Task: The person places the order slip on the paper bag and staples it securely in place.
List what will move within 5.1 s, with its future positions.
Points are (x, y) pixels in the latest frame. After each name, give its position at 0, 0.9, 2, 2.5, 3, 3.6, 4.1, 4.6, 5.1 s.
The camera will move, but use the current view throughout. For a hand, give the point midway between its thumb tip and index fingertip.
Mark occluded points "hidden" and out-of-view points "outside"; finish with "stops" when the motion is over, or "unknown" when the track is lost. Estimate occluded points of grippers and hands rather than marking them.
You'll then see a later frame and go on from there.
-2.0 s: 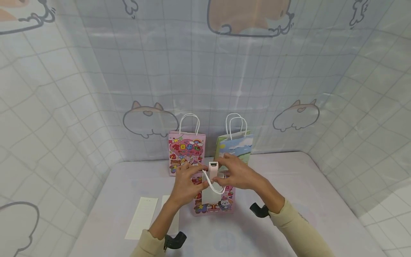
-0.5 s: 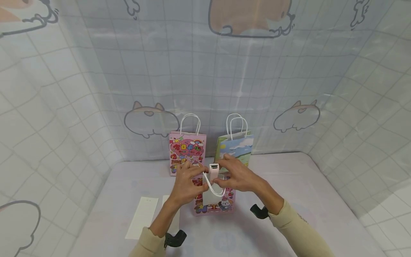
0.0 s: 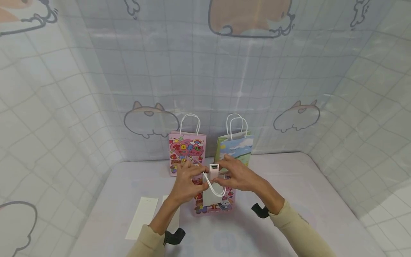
pink cartoon paper bag: (214, 196) (213, 195) (214, 194) (213, 194) (205, 190) (187, 182) (169, 177) (155, 173) (142, 171)
small pink stapler: (214, 172) (214, 171) (219, 161) (226, 158) (233, 160) (243, 172) (251, 181) (254, 184) (257, 185)
white order slip: (212, 191) (212, 189) (212, 187) (211, 188) (204, 185) (186, 176) (167, 172) (152, 168) (138, 166)
left hand: (205, 179) (204, 177) (195, 178) (193, 181) (185, 178) (165, 173) (146, 171) (128, 169) (113, 168)
right hand: (206, 179) (207, 176) (212, 166) (218, 160) (226, 163) (236, 174) (244, 181) (249, 184) (252, 186)

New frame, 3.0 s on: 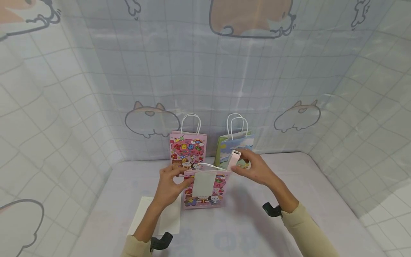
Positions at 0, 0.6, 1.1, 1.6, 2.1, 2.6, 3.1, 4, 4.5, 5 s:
pink cartoon paper bag: (205, 189) (188, 181) (170, 176) (156, 172) (143, 171) (140, 167) (139, 167) stops
small pink stapler: (234, 160) (243, 172) (252, 180) (254, 184) (257, 185) (260, 186) stops
white order slip: (204, 184) (187, 175) (168, 171) (153, 167) (140, 165) (137, 161) stops
left hand: (186, 177) (166, 172) (147, 170) (129, 168) (115, 167) (113, 163) (113, 163) (111, 161) (110, 161) (125, 167)
right hand: (227, 163) (236, 174) (245, 180) (249, 184) (252, 186) (256, 186) (260, 187) (261, 186) (261, 176) (260, 161)

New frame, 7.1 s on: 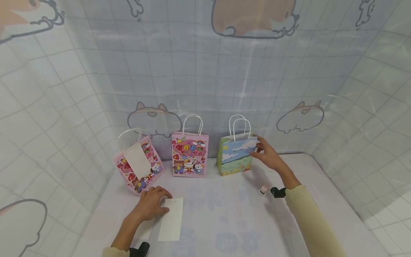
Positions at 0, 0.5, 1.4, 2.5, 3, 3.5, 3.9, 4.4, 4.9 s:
landscape print paper bag: (237, 155) (235, 157) (232, 161) (223, 172) (222, 176) (220, 179) (218, 183) (215, 185) (213, 186)
white order slip: (171, 218) (171, 221) (184, 212) (206, 188) (210, 183) (212, 183) (214, 182) (212, 183) (211, 184)
left hand: (164, 207) (163, 205) (172, 197) (192, 180) (196, 178) (201, 177) (202, 174) stops
right hand: (248, 144) (247, 147) (244, 154) (235, 163) (235, 167) (234, 170) (231, 173) (227, 176) (224, 175)

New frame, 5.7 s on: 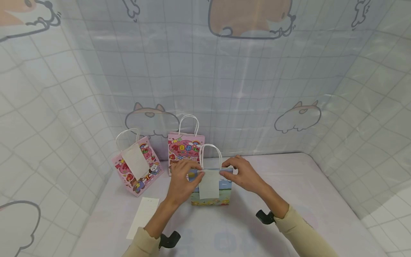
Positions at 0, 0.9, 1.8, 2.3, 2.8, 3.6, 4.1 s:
right hand: (215, 173) (214, 173) (215, 174) (215, 175) (224, 176) (256, 178) (260, 185)

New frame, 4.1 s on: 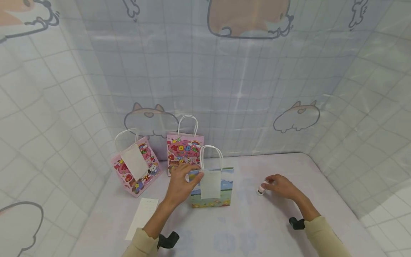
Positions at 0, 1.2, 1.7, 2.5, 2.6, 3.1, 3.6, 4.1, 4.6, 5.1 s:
small pink stapler: (263, 188) (261, 187) (253, 178) (233, 154) (231, 154) (221, 152) (215, 158) (212, 162) (211, 166) (213, 166)
right hand: (260, 185) (255, 187) (246, 177) (225, 154) (223, 153) (214, 153) (208, 158) (204, 163) (203, 167) (204, 168)

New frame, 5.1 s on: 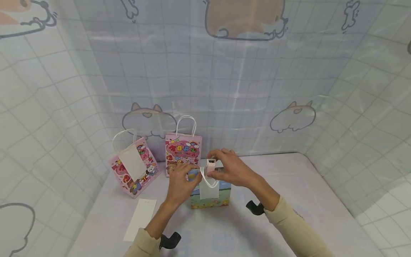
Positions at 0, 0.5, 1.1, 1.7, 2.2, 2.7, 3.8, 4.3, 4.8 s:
left hand: (196, 173) (195, 173) (200, 173) stops
right hand: (202, 168) (202, 169) (201, 170) (200, 171) (203, 172) (205, 173) stops

